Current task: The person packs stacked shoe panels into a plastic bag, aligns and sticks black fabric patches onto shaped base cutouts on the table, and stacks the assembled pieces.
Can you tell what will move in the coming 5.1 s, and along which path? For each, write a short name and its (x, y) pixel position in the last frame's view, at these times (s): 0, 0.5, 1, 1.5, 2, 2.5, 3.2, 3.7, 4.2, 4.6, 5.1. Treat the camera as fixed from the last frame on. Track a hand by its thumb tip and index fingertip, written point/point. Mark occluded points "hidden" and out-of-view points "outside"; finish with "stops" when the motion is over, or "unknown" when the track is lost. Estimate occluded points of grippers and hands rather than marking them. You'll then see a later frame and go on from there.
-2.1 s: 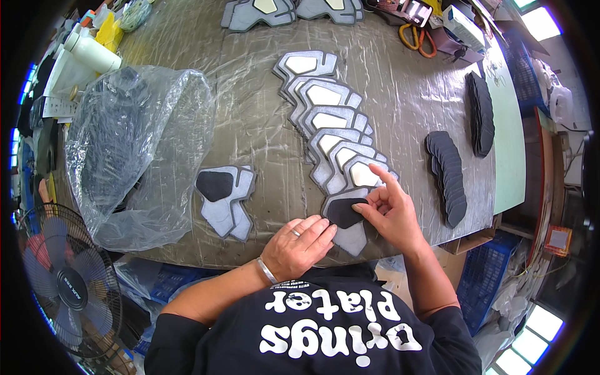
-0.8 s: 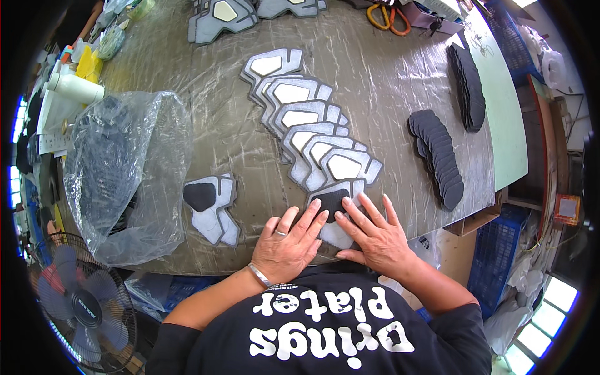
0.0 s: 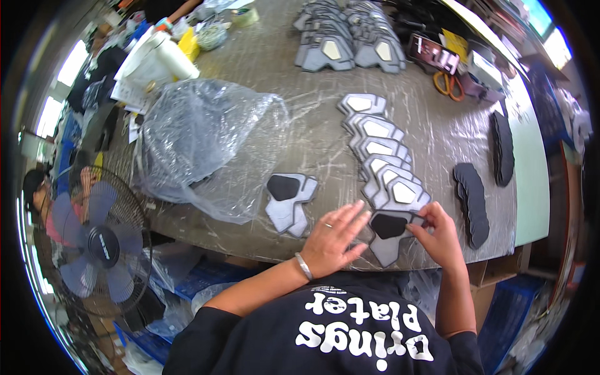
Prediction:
grey shoe panel: (389, 235) (284, 205) (315, 184) (309, 166) (290, 164) stops
black fabric patch: (388, 225) (281, 191) (322, 170) (306, 157) (286, 154) stops
stack of grey panels with black patches: (290, 201) (292, 208) (321, 187) (317, 169) (306, 166) stops
grey shoe panel: (405, 196) (405, 196) (405, 196) (405, 196) (399, 202) (377, 233) (385, 226) (385, 226) (385, 226) (379, 240) (379, 241)
black fabric patch: hidden hidden hidden hidden hidden hidden (476, 235) (471, 241) (387, 249) (382, 233) (380, 229)
grey shoe panel: (392, 182) (392, 182) (392, 182) (392, 182) (392, 182) (379, 201) stops
left hand: (359, 244)/(362, 212) (300, 226)/(271, 197) (320, 224)/(299, 187) (302, 182)/(289, 144) (335, 198)/(327, 152) (366, 221)/(366, 178) (448, 246)/(468, 229) (460, 253)/(464, 233) (370, 240)/(371, 238) (360, 254)/(363, 241) (359, 255)/(364, 242)
right hand: (407, 226)/(418, 214) (302, 193)/(311, 165) (344, 180)/(349, 171) (318, 179)/(323, 160) (410, 212)/(427, 189) (385, 234)/(400, 206) (469, 240)/(472, 237) (466, 246)/(470, 247) (401, 250)/(404, 247) (397, 232)/(398, 240) (393, 229)/(396, 236)

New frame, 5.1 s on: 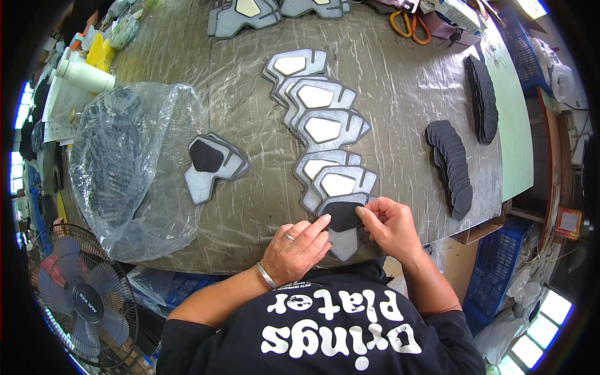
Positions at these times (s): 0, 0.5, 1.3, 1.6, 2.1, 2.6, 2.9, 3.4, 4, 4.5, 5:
grey shoe panel: (344, 229) (344, 228) (340, 226) (342, 225) (344, 225) (284, 223) (222, 181) (215, 191) stops
black fabric patch: (343, 215) (342, 214) (339, 212) (338, 212) (342, 210) (278, 210) (214, 177) stops
grey shoe panel: (340, 185) (340, 185) (340, 185) (340, 185) (340, 185) (340, 185) (337, 196) (338, 226) (340, 219) stops
grey shoe panel: (319, 168) (319, 168) (319, 168) (319, 168) (319, 168) (319, 168) (319, 168) (333, 183) (324, 182) stops
left hand: (324, 245)/(326, 232) (321, 241)/(333, 218) (315, 248)/(325, 223) (316, 244)/(326, 220) (317, 241)/(327, 218) (265, 210)/(264, 182) (222, 174)/(209, 143) (308, 215)/(313, 188) (355, 237)/(372, 214) (425, 211)/(442, 195) (443, 229)/(445, 205)
right hand: (359, 211)/(364, 217) (356, 210)/(364, 214) (339, 258)/(341, 225) (341, 244)/(345, 209) (346, 217)/(358, 188) (339, 221)/(345, 194) (351, 195)/(363, 164) (355, 208)/(360, 193) (446, 207)/(454, 200) (457, 201)/(456, 198) (447, 220)/(456, 217)

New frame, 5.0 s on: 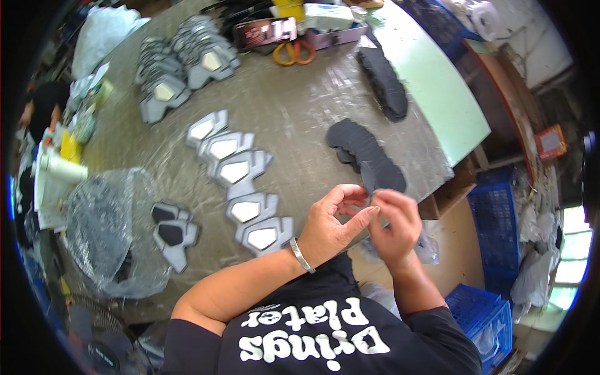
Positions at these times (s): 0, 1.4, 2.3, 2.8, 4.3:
grey shoe panel: (265, 240) (273, 250) (277, 249) (275, 251) (182, 244)
black fabric patch: (369, 184) (275, 239) (276, 238) (268, 239) (172, 236)
left hand: (370, 214)/(365, 193) (271, 267)/(263, 251) (268, 265)/(267, 246) (270, 271)/(269, 245) (175, 242)/(159, 225)
right hand: (376, 205)/(379, 199) (285, 235)/(296, 244) (288, 237)/(304, 240) (284, 276)/(270, 237) (279, 217)/(276, 182)

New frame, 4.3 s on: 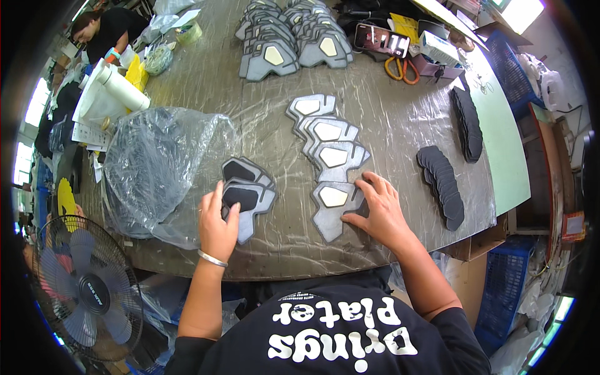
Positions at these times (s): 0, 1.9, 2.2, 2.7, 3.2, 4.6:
black fabric patch: hidden (416, 207) (356, 224) (343, 196) (340, 196) (335, 197)
left hand: (237, 205)/(224, 182) (407, 213)/(402, 209) (345, 224)/(341, 225) (330, 228)/(328, 209) (328, 227)/(331, 206) (324, 232)/(328, 204)
right hand: (351, 212)/(361, 180) (404, 226)/(408, 222) (367, 224)/(376, 212) (356, 192)/(362, 202) (352, 193)/(360, 202) (341, 240)/(339, 205)

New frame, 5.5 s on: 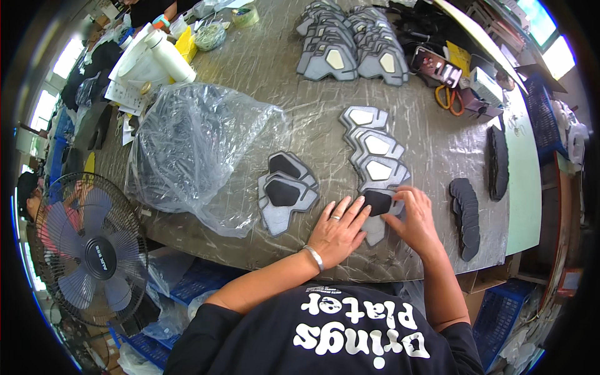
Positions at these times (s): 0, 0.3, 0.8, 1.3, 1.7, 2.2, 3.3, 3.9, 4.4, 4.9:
grey shoe panel: (377, 215) (367, 223) (292, 200) (275, 200) stops
black fabric patch: (376, 202) (369, 212) (281, 195) (271, 191) stops
grey shoe panel: (381, 173) (381, 173) (371, 182) (367, 177) (362, 202) (361, 215) (357, 216) (358, 222) (358, 222) (354, 229)
black fabric patch: hidden hidden hidden hidden hidden hidden (475, 235) (471, 242) (368, 224) (362, 222)
left hand: (361, 234)/(367, 206) (352, 231)/(350, 198) (290, 195)/(281, 166) (341, 141)/(351, 128) (344, 131)/(349, 115) (359, 181)/(362, 159) (374, 244)/(386, 228) (378, 247)/(386, 226) (349, 223)/(350, 220) (339, 249)/(343, 229)
right hand: (386, 217)/(395, 193) (381, 219)/(388, 203) (382, 186)/(397, 162) (388, 164)/(395, 152) (385, 188)/(385, 180) (381, 213)/(383, 197) (475, 237)/(472, 237) (460, 231)/(464, 230) (377, 235)/(389, 222) (375, 223)/(375, 235)

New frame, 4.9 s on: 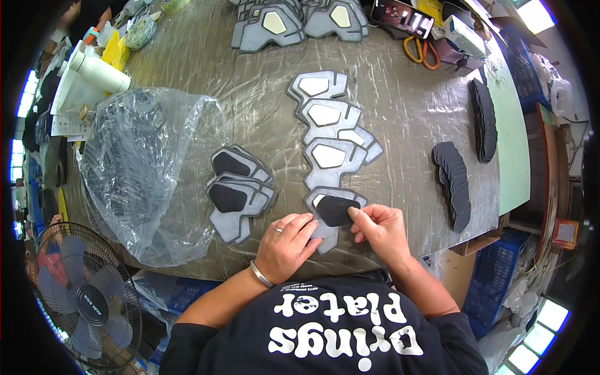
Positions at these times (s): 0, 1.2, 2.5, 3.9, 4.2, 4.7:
grey shoe panel: (328, 219) (332, 218) (334, 225) (262, 236) (262, 236) hidden
black fabric patch: (337, 211) (331, 198) (336, 217) (249, 233) (249, 233) hidden
grey shoe panel: (329, 162) (329, 162) (329, 162) (330, 201) (346, 229) (338, 222)
grey shoe panel: (326, 118) (326, 118) (326, 118) (326, 131) (335, 182) (337, 181)
grey shoe panel: (357, 141) (357, 141) (357, 141) (357, 141) (357, 141) (352, 152)
left hand: (316, 241)/(316, 220) (316, 236)/(324, 212) (316, 235)/(316, 204) (313, 131)/(315, 106) (323, 176)/(324, 143) (335, 150)/(334, 123)
right hand: (352, 209)/(354, 222) (339, 213)/(347, 224) (344, 217)/(354, 190) (360, 197)/(358, 188) (374, 221)/(371, 213) (364, 212)/(362, 202)

